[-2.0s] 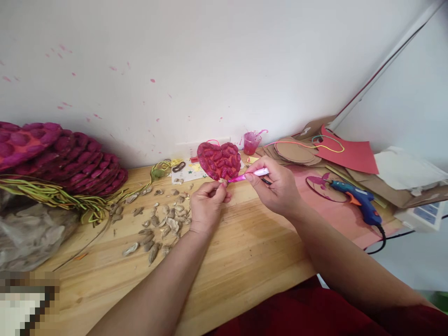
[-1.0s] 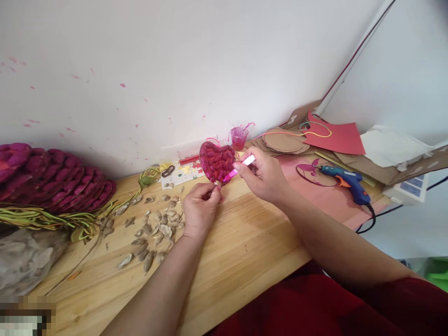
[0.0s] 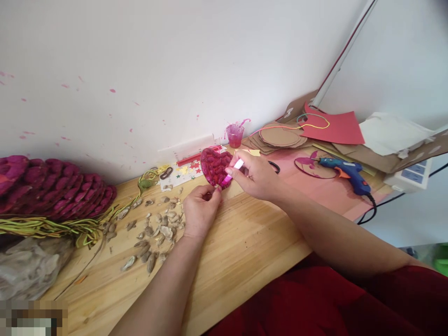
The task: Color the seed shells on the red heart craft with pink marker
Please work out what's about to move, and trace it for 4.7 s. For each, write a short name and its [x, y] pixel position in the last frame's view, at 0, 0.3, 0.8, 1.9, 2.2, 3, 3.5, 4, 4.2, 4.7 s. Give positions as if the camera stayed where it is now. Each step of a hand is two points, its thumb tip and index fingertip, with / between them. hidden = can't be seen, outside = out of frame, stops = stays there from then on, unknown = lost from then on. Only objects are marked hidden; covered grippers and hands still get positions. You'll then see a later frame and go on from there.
red heart craft with seed shells: [216, 167] [216, 167] [210, 162] [210, 158] [206, 158] [205, 159] stops
pink and white marker: [233, 172] [236, 169] [235, 167] [236, 165] [235, 164] [235, 165] [233, 166] [251, 115] [241, 116] [236, 124]
left hand: [220, 187]/[220, 192] [219, 188]/[219, 193] [214, 183]/[216, 190] [213, 184]/[216, 191] [211, 182]/[214, 189] [211, 179]/[209, 186] stops
right hand: [228, 170]/[234, 170] [230, 167]/[236, 168] [230, 163]/[237, 165] [232, 162]/[238, 164] [231, 161]/[238, 163] [230, 161]/[237, 163] [228, 163]/[236, 165] [248, 112]/[249, 114] [236, 113]/[240, 113] [229, 130]/[238, 125]

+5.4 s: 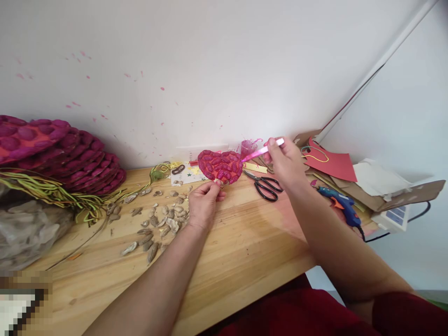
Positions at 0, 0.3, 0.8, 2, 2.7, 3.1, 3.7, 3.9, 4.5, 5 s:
pink and white marker: [264, 149] [252, 171] [251, 172] [253, 172] [253, 174] [252, 177] [246, 179] [246, 181] [246, 179] [243, 183]
right hand: [270, 136]/[266, 147] [254, 161]/[256, 166] [252, 167]/[252, 170] [251, 167]/[254, 171] [251, 170]/[254, 173] [248, 173]/[251, 176] [243, 179]/[245, 180] [242, 181]/[244, 182] [244, 181]/[245, 183] [239, 185]/[240, 185]

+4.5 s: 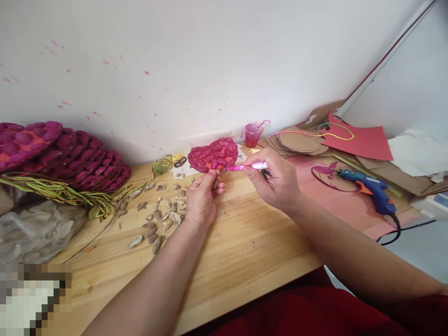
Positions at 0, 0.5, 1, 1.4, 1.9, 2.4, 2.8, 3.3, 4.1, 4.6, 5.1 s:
pink and white marker: [246, 167] [243, 172] [239, 174] [239, 174] [240, 173] [238, 174] [238, 174] [239, 174] [243, 168] stops
right hand: [244, 169]/[245, 171] [239, 174]/[239, 174] [238, 175]/[238, 176] [238, 177]/[237, 177] [238, 176]/[237, 177] [237, 177]/[236, 178] [237, 177]/[236, 178] [237, 177]/[236, 178] [243, 169]/[243, 170] stops

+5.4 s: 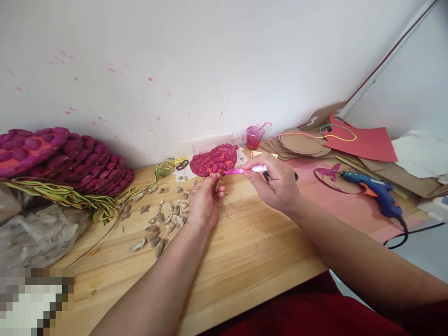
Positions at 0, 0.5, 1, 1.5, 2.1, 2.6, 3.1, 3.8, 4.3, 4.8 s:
pink and white marker: [246, 170] [248, 168] [248, 167] [250, 167] [251, 167] [251, 165] [252, 165] [250, 168] [251, 168] [254, 164]
left hand: [218, 173]/[216, 176] [217, 173]/[216, 176] [221, 173]/[217, 177] [222, 174]/[221, 184] [223, 172]/[220, 181] [222, 173]/[219, 180] [224, 172]/[219, 178] [222, 172]/[218, 177] [223, 173]/[218, 179] [224, 175]/[221, 187]
right hand: [246, 171]/[246, 172] [246, 170]/[247, 171] [248, 166]/[249, 167] [249, 167]/[251, 168] [249, 166]/[252, 167] [249, 164]/[253, 165] [250, 163]/[252, 164] [248, 168]/[250, 169] [247, 168]/[251, 170] [250, 164]/[254, 167]

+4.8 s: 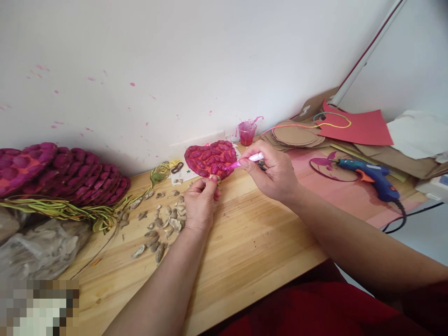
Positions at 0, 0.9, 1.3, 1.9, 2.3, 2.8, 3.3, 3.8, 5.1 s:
red heart craft with seed shells: [211, 159] [210, 158] [207, 158] [208, 159] [210, 159] [210, 158] [212, 159] [215, 155] [223, 166]
left hand: [216, 175]/[216, 187] [217, 174]/[216, 184] [216, 173]/[213, 181] [216, 173]/[215, 185] [217, 174]/[216, 188] [217, 175]/[217, 186] [218, 174]/[217, 186] [222, 177]/[220, 186] [227, 177]/[228, 185]

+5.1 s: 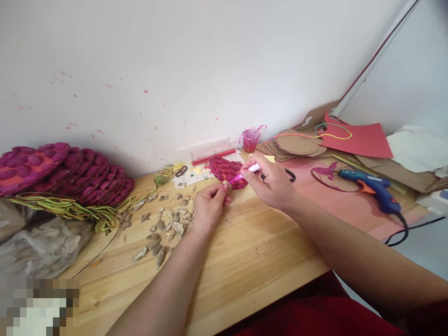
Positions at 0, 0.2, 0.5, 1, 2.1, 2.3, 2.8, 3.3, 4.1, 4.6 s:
red heart craft with seed shells: [227, 172] [228, 172] [231, 174] [243, 181] [248, 180] [248, 180] [248, 180] [250, 184] stops
pink and white marker: [245, 174] [247, 172] [248, 171] [250, 168] [253, 164] [253, 162] stops
left hand: [231, 183]/[231, 191] [232, 188]/[232, 190] [233, 191]/[234, 189] [237, 190]/[237, 186] [234, 186]/[234, 181] stops
right hand: [243, 171]/[245, 172] [244, 170]/[246, 171] [244, 168]/[247, 170] [248, 165]/[250, 167] [252, 158]/[253, 162] [252, 156]/[255, 161] [253, 154]/[257, 159] [253, 154]/[255, 159] [257, 149]/[260, 155] [254, 154]/[256, 158]

